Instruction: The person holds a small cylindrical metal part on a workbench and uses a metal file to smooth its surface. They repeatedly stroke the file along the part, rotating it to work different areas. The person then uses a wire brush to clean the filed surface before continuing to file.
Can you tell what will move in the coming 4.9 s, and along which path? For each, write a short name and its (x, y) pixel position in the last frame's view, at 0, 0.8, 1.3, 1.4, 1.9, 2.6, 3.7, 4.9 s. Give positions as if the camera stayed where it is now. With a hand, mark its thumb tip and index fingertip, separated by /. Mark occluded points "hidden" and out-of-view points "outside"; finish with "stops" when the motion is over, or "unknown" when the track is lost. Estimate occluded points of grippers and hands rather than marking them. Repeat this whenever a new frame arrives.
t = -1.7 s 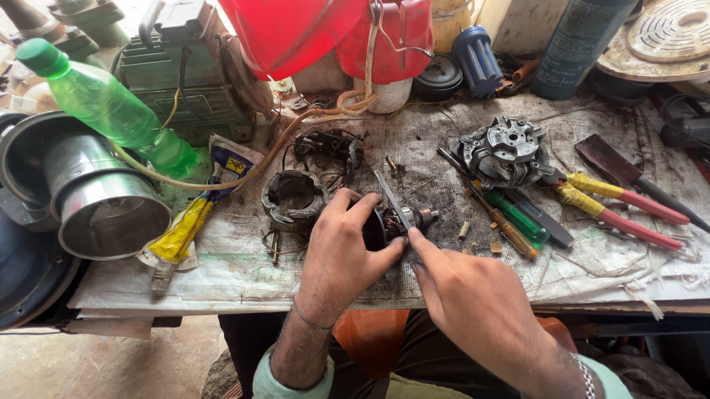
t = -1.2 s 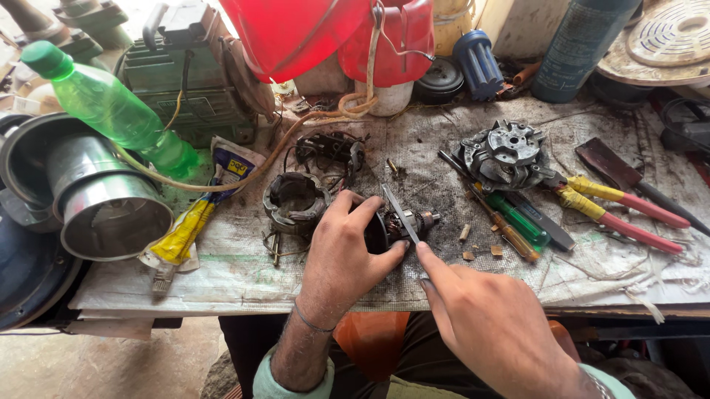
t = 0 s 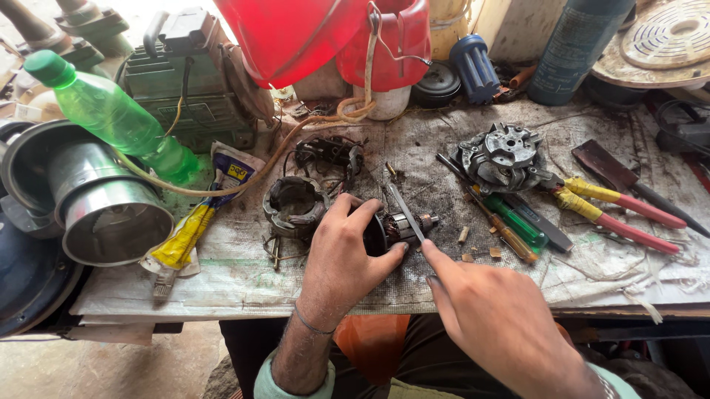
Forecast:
metal file with black handle: (415, 226) (412, 219) (419, 231) (413, 221) (414, 229) (409, 231) (401, 218) (406, 213)

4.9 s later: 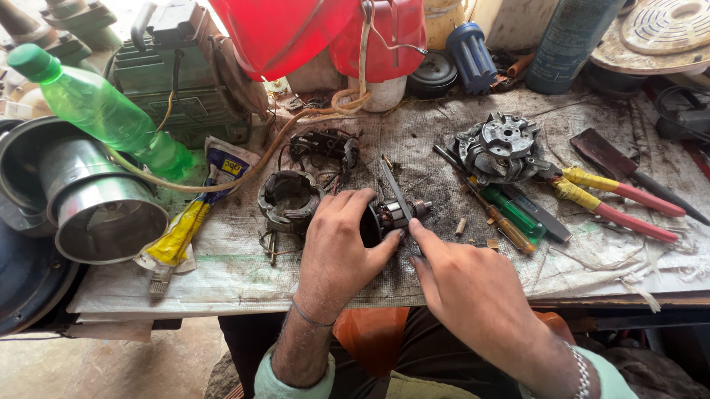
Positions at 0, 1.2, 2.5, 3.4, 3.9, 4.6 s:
metal file with black handle: (404, 206) (404, 223) (405, 215) (411, 223) (400, 221) (404, 221)
right hand: (418, 270)/(415, 222) (424, 286)/(413, 234) (427, 277)/(419, 228) (422, 281)/(415, 232) (415, 288)/(407, 233) (414, 284)/(407, 229)

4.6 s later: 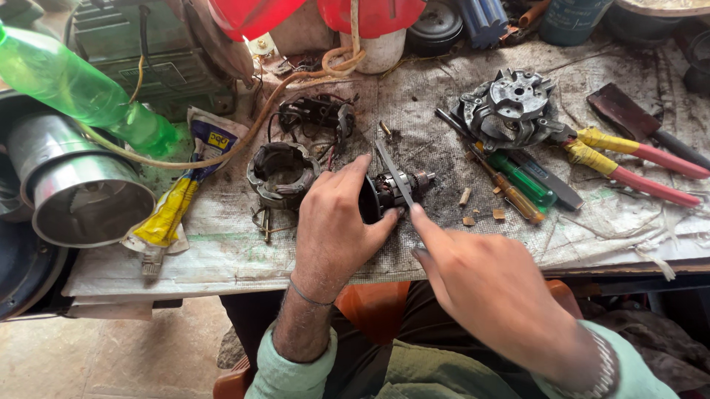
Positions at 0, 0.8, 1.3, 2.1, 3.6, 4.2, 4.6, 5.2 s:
metal file with black handle: (405, 192) (397, 183) (393, 179) (408, 192) (418, 191) (429, 192) (429, 194) (553, 146)
right hand: (416, 256)/(409, 200) (416, 248)/(405, 198) (411, 245)/(406, 195) (425, 255)/(415, 203) (442, 234)/(435, 198) (468, 224)/(451, 190) (470, 224)/(454, 188) (575, 164)/(572, 138)

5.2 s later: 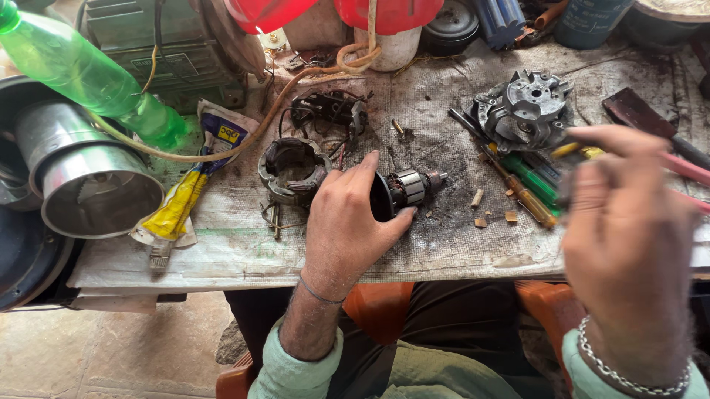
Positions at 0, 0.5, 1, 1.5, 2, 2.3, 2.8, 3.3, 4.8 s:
metal file with black handle: (566, 150) (625, 142) (589, 146) (693, 168) (573, 138) (562, 126) (575, 151) (648, 145) (586, 149)
right hand: (588, 168)/(586, 142) (623, 172)/(649, 147) (616, 166)/(623, 167) (622, 175)/(616, 176) (588, 166)/(598, 149) (573, 170)/(591, 140) (594, 205)/(605, 176) (673, 184)/(657, 175) (609, 176)/(602, 156)

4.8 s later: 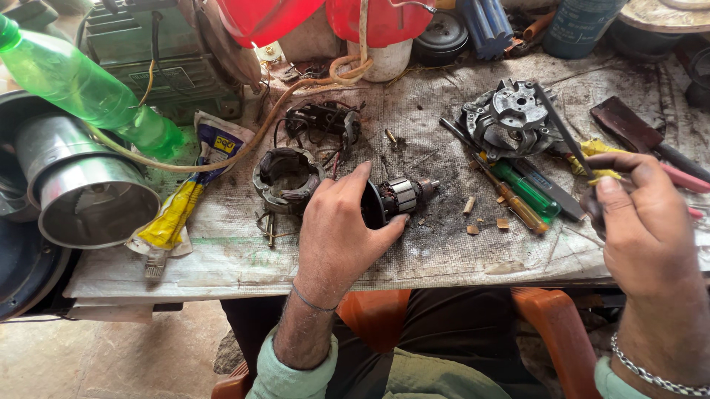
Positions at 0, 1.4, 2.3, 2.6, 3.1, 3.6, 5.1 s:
metal file with black handle: (578, 155) (506, 188) (434, 210) (439, 205) (447, 212) (450, 207) (433, 207)
left hand: (400, 222)/(364, 161) (406, 227)/(359, 146) (440, 231)/(440, 225) (434, 228)/(439, 225) (438, 221)/(446, 222) (443, 218)/(448, 218) (422, 217)/(426, 224)
right hand: (601, 182)/(594, 162) (540, 210)/(522, 196) (515, 258)/(498, 215) outside outside (684, 153)/outside outside

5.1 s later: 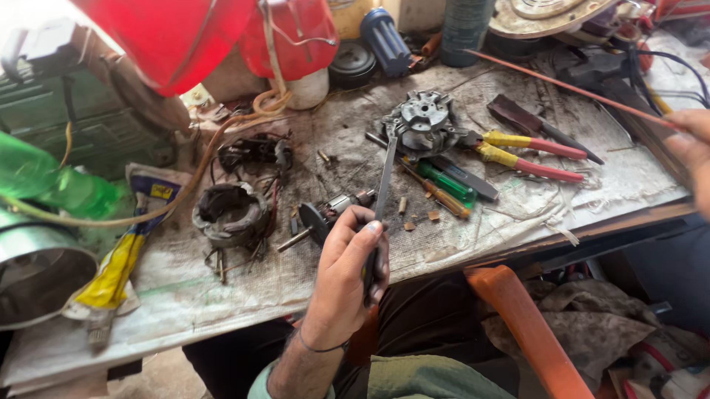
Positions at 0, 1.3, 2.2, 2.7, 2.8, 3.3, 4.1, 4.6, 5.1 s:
metal file with black handle: (379, 213) (400, 210) (402, 214) (397, 214) (399, 214) (404, 217) stops
red hacksaw blade: (582, 93) (332, 176) (337, 197) (344, 187) (341, 182) (346, 190) (367, 164) (352, 160) (358, 153)
left hand: (372, 224)/(378, 230) (396, 235)/(399, 231) (400, 240)/(404, 233) (394, 234)/(400, 231) (397, 233)/(401, 233) (400, 237)/(404, 234) stops
right hand: (665, 129)/(649, 117) (442, 219)/(410, 195) (424, 229)/(418, 211) (415, 225)/(415, 212) (421, 216)/(419, 206) (428, 222)/(424, 213) (443, 216)/(430, 175) (442, 209)/(418, 177) (449, 205)/(421, 174)

